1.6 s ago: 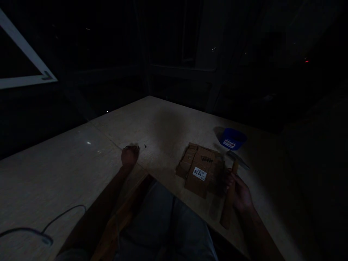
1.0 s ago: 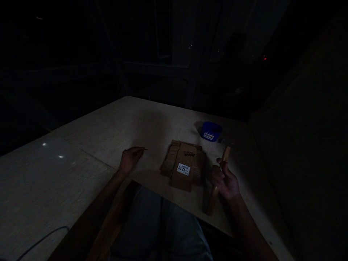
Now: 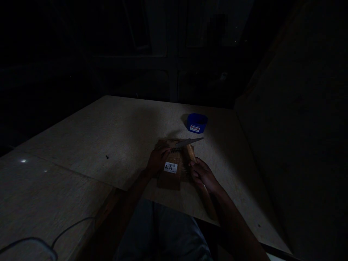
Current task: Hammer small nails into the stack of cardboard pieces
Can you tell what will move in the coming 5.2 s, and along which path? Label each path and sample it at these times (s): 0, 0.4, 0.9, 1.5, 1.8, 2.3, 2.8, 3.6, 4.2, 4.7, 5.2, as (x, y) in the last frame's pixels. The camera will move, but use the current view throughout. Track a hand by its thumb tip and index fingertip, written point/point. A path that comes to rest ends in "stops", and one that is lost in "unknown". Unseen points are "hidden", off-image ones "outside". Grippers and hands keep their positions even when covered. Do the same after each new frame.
wooden-handled hammer: (196, 168) (194, 171) (193, 172) (192, 170) (187, 165) (181, 162) (183, 161) (199, 173) (199, 172) (196, 170) (194, 172)
left hand: (169, 151)/(172, 149) (169, 151)/(173, 150) (170, 153)/(171, 149) (169, 153)/(169, 147) (169, 153)/(170, 148) (170, 154)/(169, 148) (169, 153)/(170, 149) (177, 156)/(175, 146) (138, 155)/(134, 147) (111, 158)/(113, 156) (101, 161)/(106, 161)
right hand: (190, 161)/(191, 165) (187, 161)/(189, 165) (186, 161)/(188, 166) (186, 160)/(188, 166) (180, 162)/(179, 163) (178, 163)/(177, 159) (179, 160)/(178, 161) (198, 162)/(197, 163) (198, 162)/(196, 165) (194, 163)/(191, 161) (195, 161)/(189, 156)

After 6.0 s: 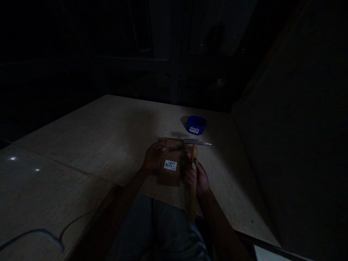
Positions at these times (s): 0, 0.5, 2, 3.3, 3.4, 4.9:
wooden-handled hammer: (194, 170) (190, 171) (183, 158) (182, 159) (186, 161) (229, 203)
stack of cardboard pieces with white label: (171, 161) (171, 161) (171, 161) (171, 161) (171, 161) (191, 159)
left hand: (166, 148)/(164, 146) (167, 150)/(169, 148) (168, 152)/(168, 145) (168, 153)/(169, 148) (168, 153)/(169, 148) (188, 161)/(185, 142)
right hand: (194, 160)/(188, 156) (190, 160)/(184, 157) (177, 158)/(174, 156) (178, 157)/(176, 158) (182, 159)/(181, 162) (228, 197)/(220, 192)

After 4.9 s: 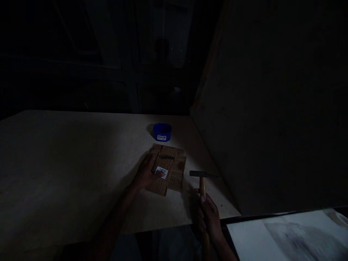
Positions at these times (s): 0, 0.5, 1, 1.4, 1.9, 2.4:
wooden-handled hammer: (203, 200) (208, 205) (172, 189) (166, 176) (165, 177) (164, 178)
stack of cardboard pieces with white label: (165, 169) (193, 166) stops
left hand: (162, 172)/(155, 153) (188, 166)/(184, 149) unknown
right hand: (202, 196)/(195, 192) (209, 206)/(200, 199) (170, 185)/(168, 182) (164, 171)/(164, 167) unknown

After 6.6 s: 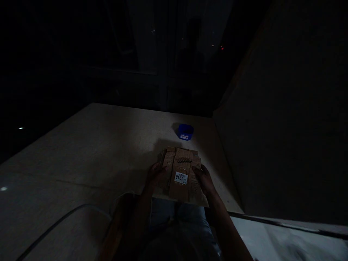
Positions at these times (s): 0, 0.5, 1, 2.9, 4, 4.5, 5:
stack of cardboard pieces with white label: (180, 173) (123, 185) (105, 191) (107, 189) stops
small dark nail: hidden hidden hidden (112, 176) (112, 175) (111, 166) (116, 157)
left hand: (168, 167)/(164, 163) (104, 192)/(105, 188) (97, 193)/(93, 188) (117, 187)/(115, 182) stops
right hand: (193, 167)/(193, 163) (131, 173)/(130, 170) (120, 168)/(119, 169) (116, 176)/(113, 179) (116, 173)/(115, 176) (112, 168)/(112, 168) (114, 156)/(115, 154)

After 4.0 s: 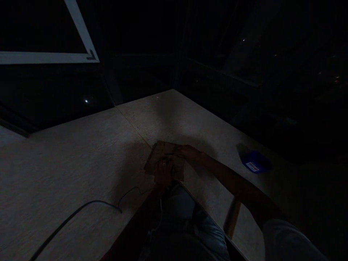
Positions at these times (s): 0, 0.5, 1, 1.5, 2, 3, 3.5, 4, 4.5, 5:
small dark nail: (173, 154) (176, 146) (178, 141) stops
right hand: (177, 154)/(175, 156) (177, 148)/(175, 148) (177, 139)/(177, 137) (174, 148)/(174, 149) (172, 156)/(167, 156) (175, 137)/(174, 138) (166, 151)/(168, 151) (164, 157)/(163, 153) (170, 151)/(164, 144) unknown

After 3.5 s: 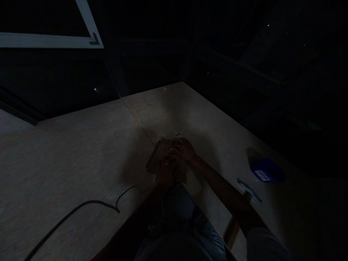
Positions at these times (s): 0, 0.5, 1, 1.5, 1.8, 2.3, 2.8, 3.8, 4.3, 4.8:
wooden-handled hammer: (244, 205) (244, 205) (244, 205) (244, 205) (244, 205) (244, 205) (244, 205) (244, 205) (267, 221) hidden
right hand: (170, 151)/(172, 150) (168, 156)/(166, 152) (174, 150)/(168, 142) unknown

